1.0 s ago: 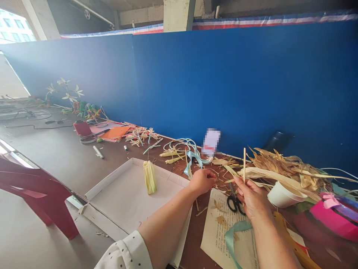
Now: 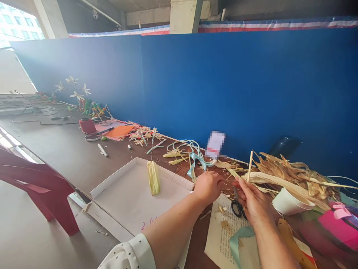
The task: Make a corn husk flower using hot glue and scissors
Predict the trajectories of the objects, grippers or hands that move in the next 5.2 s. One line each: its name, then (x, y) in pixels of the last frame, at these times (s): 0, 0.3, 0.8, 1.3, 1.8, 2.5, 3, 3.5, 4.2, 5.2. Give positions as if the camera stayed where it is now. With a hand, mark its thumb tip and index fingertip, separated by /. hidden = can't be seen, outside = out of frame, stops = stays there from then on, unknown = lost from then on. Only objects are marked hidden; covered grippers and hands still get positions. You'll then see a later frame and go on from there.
thin husk-wrapped stick: (237, 169) (230, 169) (218, 172) (223, 172) (230, 169) (253, 170) (236, 177) (228, 179) (232, 173) (237, 175)
left hand: (224, 181)/(225, 183) (221, 177)/(223, 181) (219, 182)/(220, 184) (220, 180)/(219, 182) (219, 184)/(219, 185) (221, 191)/(222, 193) (221, 194)/(221, 197) (215, 187)/(215, 191) (219, 184)/(219, 186) (211, 187)/(212, 189)

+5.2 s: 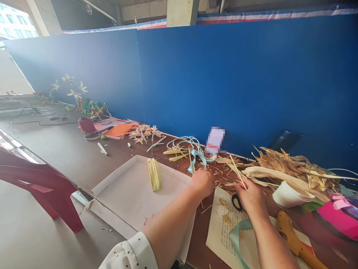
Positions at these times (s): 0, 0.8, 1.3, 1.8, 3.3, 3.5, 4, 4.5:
thin husk-wrapped stick: (238, 170) (235, 169) (235, 163) (238, 164) (219, 169) (219, 168) (234, 165) (218, 170)
left hand: (211, 183)/(212, 184) (211, 178)/(213, 178) (217, 179)/(218, 179) (220, 180)/(223, 180) (221, 173)/(220, 176) (221, 176)/(221, 177) stops
right hand: (236, 182)/(237, 176) (234, 180)/(233, 174) (231, 178)/(229, 173) (231, 177)/(227, 175) (227, 179)/(222, 171) (226, 178)/(222, 171) (238, 177)/(236, 171) (225, 179)/(221, 173)

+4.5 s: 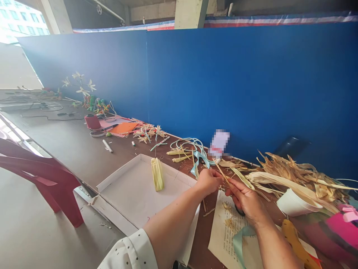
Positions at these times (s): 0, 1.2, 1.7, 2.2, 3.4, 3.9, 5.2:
thin husk-wrapped stick: (222, 173) (234, 170) (237, 169) (249, 167) (239, 166) (229, 170) (227, 171)
left hand: (222, 180)/(223, 182) (221, 181)/(222, 182) (223, 182)/(223, 184) (228, 198)/(231, 201) (218, 182)/(219, 183) (229, 182)/(226, 181) (228, 178)/(225, 180)
right hand: (229, 183)/(224, 177) (237, 182)/(235, 172) (242, 181)/(241, 175) (250, 180)/(251, 173) (243, 180)/(240, 174) (234, 181)/(230, 178) (233, 182)/(229, 176)

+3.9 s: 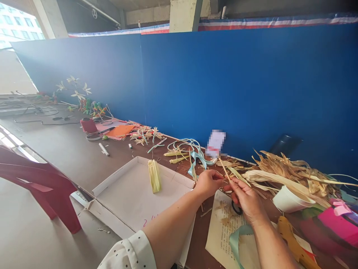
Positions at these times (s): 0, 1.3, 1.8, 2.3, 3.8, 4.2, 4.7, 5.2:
thin husk-wrapped stick: (225, 170) (223, 170) (237, 167) (233, 166) (220, 172) (218, 173) (224, 170) (218, 173)

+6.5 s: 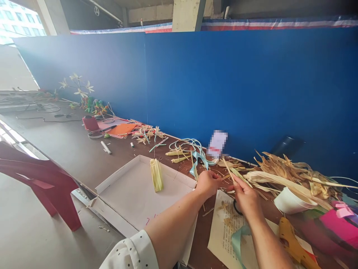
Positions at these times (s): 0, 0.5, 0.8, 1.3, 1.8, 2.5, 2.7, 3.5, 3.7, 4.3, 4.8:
thin husk-wrapped stick: (228, 169) (220, 173) (225, 171) (248, 166) (248, 166) (246, 167) (243, 167) (232, 173) stops
left hand: (221, 181)/(220, 182) (220, 178)/(219, 180) (222, 180)/(220, 181) (223, 178)/(223, 180) (228, 182)/(229, 184) (228, 176)/(228, 180) (229, 174)/(228, 180) (212, 162)/(212, 165) (208, 159)/(208, 162) (211, 170)/(213, 169) (206, 170)/(205, 172)
right hand: (233, 181)/(232, 173) (226, 183)/(222, 176) (233, 182)/(228, 174) (243, 177)/(240, 173) (238, 179)/(239, 179) (238, 180)/(238, 180) (236, 180)/(235, 180) (234, 185)/(233, 180) stops

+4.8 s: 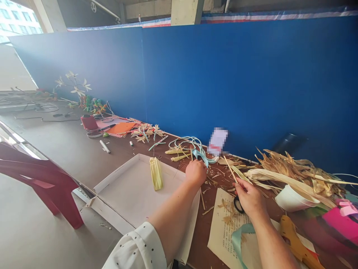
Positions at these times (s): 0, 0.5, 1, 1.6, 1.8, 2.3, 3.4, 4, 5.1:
thin husk-wrapped stick: (230, 169) (246, 166) (248, 165) (246, 165) (247, 166) (225, 169) (224, 169) (218, 169) (220, 170)
left hand: (206, 168)/(205, 170) (230, 173)/(227, 174) (228, 169)/(228, 177) (230, 180)/(229, 182) (230, 181)/(229, 182) (222, 173)/(224, 175) (222, 178)/(222, 181) stops
right hand: (235, 183)/(234, 179) (236, 179)/(233, 178) (236, 179)/(234, 177) (235, 179)/(233, 176) (236, 179)/(234, 175) (230, 180)/(227, 171) (232, 181)/(228, 172) (227, 182)/(222, 171) (227, 181)/(222, 174)

